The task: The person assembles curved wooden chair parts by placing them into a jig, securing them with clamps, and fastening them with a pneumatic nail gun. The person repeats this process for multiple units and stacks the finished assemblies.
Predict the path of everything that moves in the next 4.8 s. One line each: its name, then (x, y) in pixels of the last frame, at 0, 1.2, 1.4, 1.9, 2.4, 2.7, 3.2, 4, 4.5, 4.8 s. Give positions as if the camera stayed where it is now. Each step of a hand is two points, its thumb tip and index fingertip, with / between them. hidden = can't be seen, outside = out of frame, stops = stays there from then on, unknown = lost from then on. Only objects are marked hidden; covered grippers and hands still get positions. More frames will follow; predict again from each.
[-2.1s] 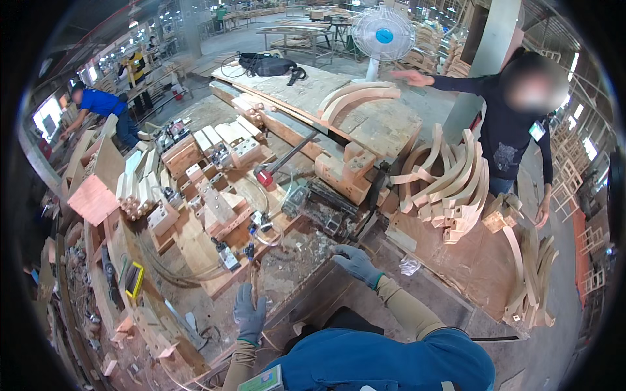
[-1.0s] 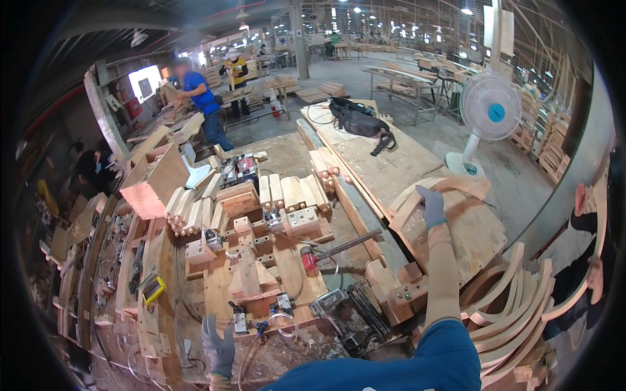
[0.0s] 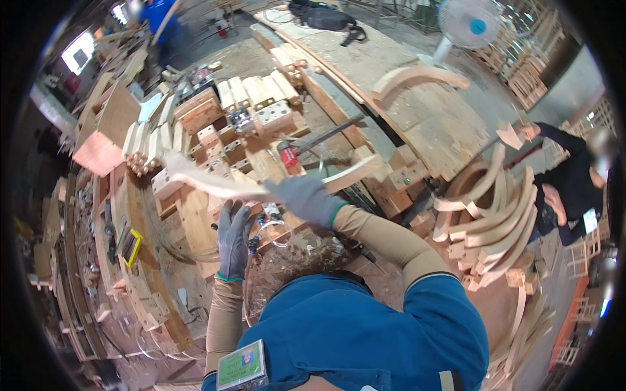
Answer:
curved wooden chair piece: (274, 194) (306, 189) (308, 188) (300, 196) stops
curved wooden chair piece: (417, 73) (417, 73) (417, 73) (417, 73) (422, 70) (418, 102) (427, 113) (428, 121) stops
short doweled wooden block: hidden hidden hidden hidden hidden hidden (256, 83) (250, 91) (244, 85) (215, 121)
left hand: (239, 210)/(238, 199) (220, 264)/(215, 253) (225, 255)/(220, 243) (226, 260)/(216, 249) (218, 258)/(211, 251) (219, 257)/(212, 250) (223, 244)/(220, 234) (188, 261)/(185, 256) (194, 243)/(192, 238) (194, 248)/(192, 243)
right hand: (286, 198)/(270, 183) (289, 191)/(294, 176) (279, 190)/(275, 176) (274, 181)/(282, 158) (381, 81)/(405, 72) (404, 124)/(422, 105) (429, 123)/(444, 113) (254, 106)/(262, 100) (255, 87)/(252, 87) (233, 132)/(223, 123)

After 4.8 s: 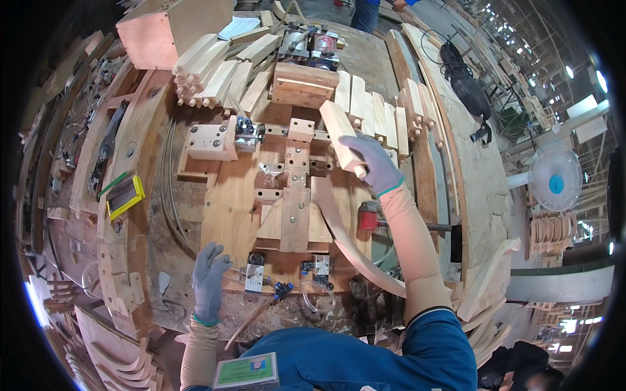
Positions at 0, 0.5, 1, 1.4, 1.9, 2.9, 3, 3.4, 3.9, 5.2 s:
curved wooden chair piece: (350, 250) (350, 250) (350, 250) (350, 250) (358, 253) (371, 267) stops
short doweled wooden block: (342, 137) (323, 136) stops
left hand: (219, 259)/(215, 245) (212, 259)/(209, 246) (220, 254)/(216, 240) (224, 259)/(218, 241) (222, 283)/(215, 265) (239, 274)/(236, 267) (239, 275)/(237, 267) (239, 275)/(235, 267) (238, 275)/(235, 267) (232, 278)/(231, 269)
right hand: (348, 161)/(344, 141) (314, 148)/(335, 143) (310, 156)/(328, 149) (305, 156)/(323, 152) (338, 262)/(339, 247) (372, 287)/(375, 277) (371, 286)/(376, 276) (369, 284)/(375, 273) (367, 283)/(374, 272) (366, 288)/(370, 279)

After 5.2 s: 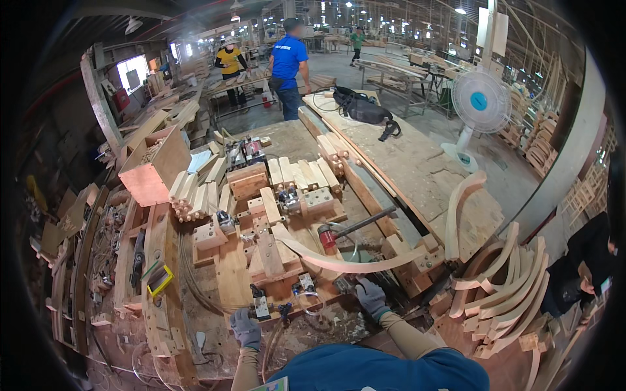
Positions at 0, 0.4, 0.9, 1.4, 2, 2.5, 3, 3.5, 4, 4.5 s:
curved wooden chair piece: hidden hidden hidden hidden (515, 235) (442, 187) (435, 185) (309, 205) (214, 291) (220, 298)
left hand: (251, 318)/(247, 310) (252, 316)/(248, 307) (252, 316)/(248, 307) (252, 316)/(247, 307) (252, 315)/(249, 308) (246, 318)/(242, 309) (241, 314)/(238, 308) (311, 219)/(295, 195) (249, 258)/(236, 249) (248, 274)/(236, 277)
right hand: (358, 286)/(359, 279) (358, 283)/(358, 275) (357, 282)/(358, 273) (358, 283)/(358, 273) (359, 276)/(358, 270) (453, 170)/(464, 166) (439, 167)/(449, 172) (311, 219)/(314, 204) (306, 291)/(300, 271) (330, 285)/(330, 267)

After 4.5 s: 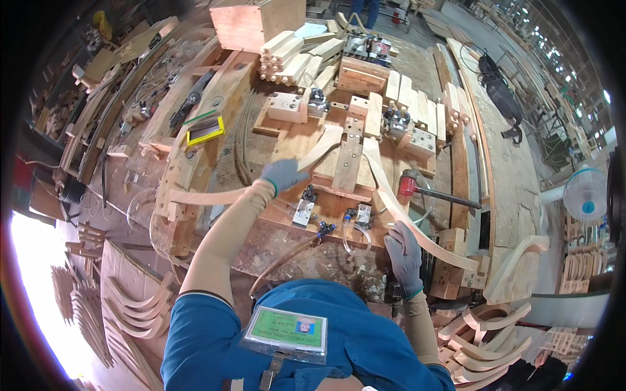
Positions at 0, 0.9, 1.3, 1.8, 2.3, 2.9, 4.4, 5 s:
short doweled wooden block: (277, 41) (275, 40) (280, 44) (336, 96) (343, 105) (345, 111) stops
left hand: (310, 174)/(294, 168) (278, 66)/(275, 67) (279, 48)/(268, 46) (336, 102)/(324, 97) (349, 123)/(336, 112) (334, 167)/(329, 149) (317, 194)/(311, 196) (316, 192)/(310, 193)
right hand: (389, 242)/(399, 224) (411, 181)/(414, 169) (418, 193)/(422, 181) (409, 185)/(413, 171) (419, 194)/(423, 179) (372, 217)/(376, 208) (383, 202)/(395, 206) (383, 202)/(395, 205)

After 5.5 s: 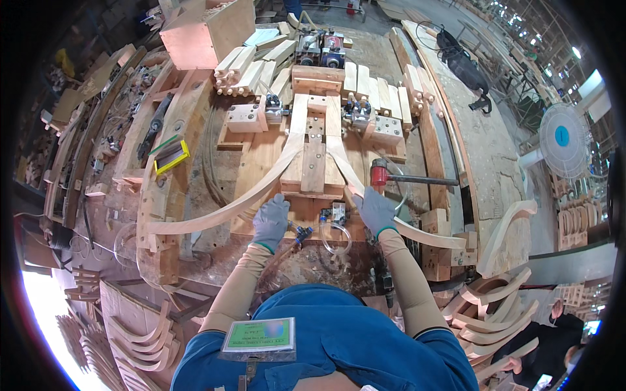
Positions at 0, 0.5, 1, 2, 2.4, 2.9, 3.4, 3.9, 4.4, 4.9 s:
red-headed mallet: (403, 178) (403, 180) (513, 21) (388, 18) (328, 103) (316, 121) (464, 44) (390, 165) (396, 177) (396, 177)
pneumatic nail gun: (381, 269) (381, 269) (381, 269) (381, 269) (381, 269) (381, 269) (381, 269) (381, 269) (384, 253) (396, 274)
left hand: (289, 203)/(282, 202) (353, 230)/(343, 223) (353, 227)/(344, 224) (352, 235)/(343, 231) (356, 240)/(349, 234) (354, 237)/(345, 227) (351, 234)/(344, 229) (347, 234)/(342, 232) (346, 222)/(339, 220) (252, 205)/(240, 192)
right hand: (355, 196)/(368, 199) (402, 188)/(411, 184) (533, 25)/(516, 32) (388, 44)/(379, 53) (343, 118)/(348, 117) (340, 130)/(341, 127) (426, 63)/(403, 85) (406, 172)/(417, 171) (390, 256)/(398, 245) (392, 282)/(393, 261)

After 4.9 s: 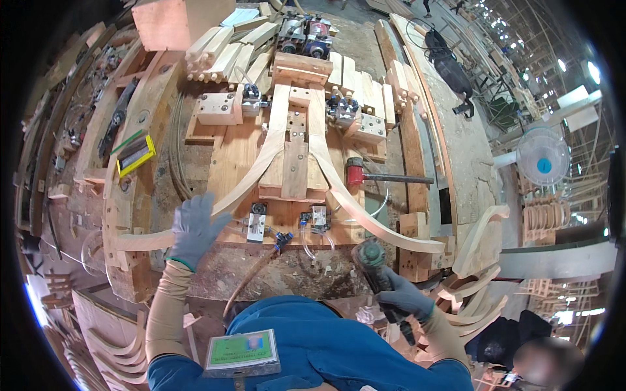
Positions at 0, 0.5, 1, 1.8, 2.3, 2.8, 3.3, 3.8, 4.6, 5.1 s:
curved wooden chair piece: (354, 209) (354, 209) (354, 209) (354, 209) (354, 209) (354, 209) (354, 209) (353, 208) (478, 152) (293, 342)
curved wooden chair piece: (221, 208) (221, 212) (222, 213) (220, 216) (215, 214) (215, 205) (211, 206) (219, 208) (89, 218) outside
short doweled wooden block: (317, 112) (317, 112) (317, 112) (317, 112) (317, 112) (317, 112) (317, 112) (319, 112) outside hidden
pneumatic nail gun: (381, 282) (340, 139) (329, 134) (266, 124) (358, 234) (375, 266) (382, 276) stops
left hand: (227, 214)/(212, 199) (225, 225)/(205, 222) (225, 226)/(205, 223) (227, 228)/(207, 223) (226, 222)/(204, 221) (224, 213)/(203, 210) (257, 205)/(252, 197) (259, 197)/(254, 193) (71, 242)/(107, 233) unknown
right hand: (377, 290)/(376, 267) (368, 130)/(349, 147) (358, 126)/(344, 144) (308, 117)/(301, 138) (377, 235)/(370, 227) (354, 256)/(376, 241) (308, 232)/(309, 225) (348, 213)/(349, 194) (487, 146)/(460, 149) (327, 297)/(281, 334)

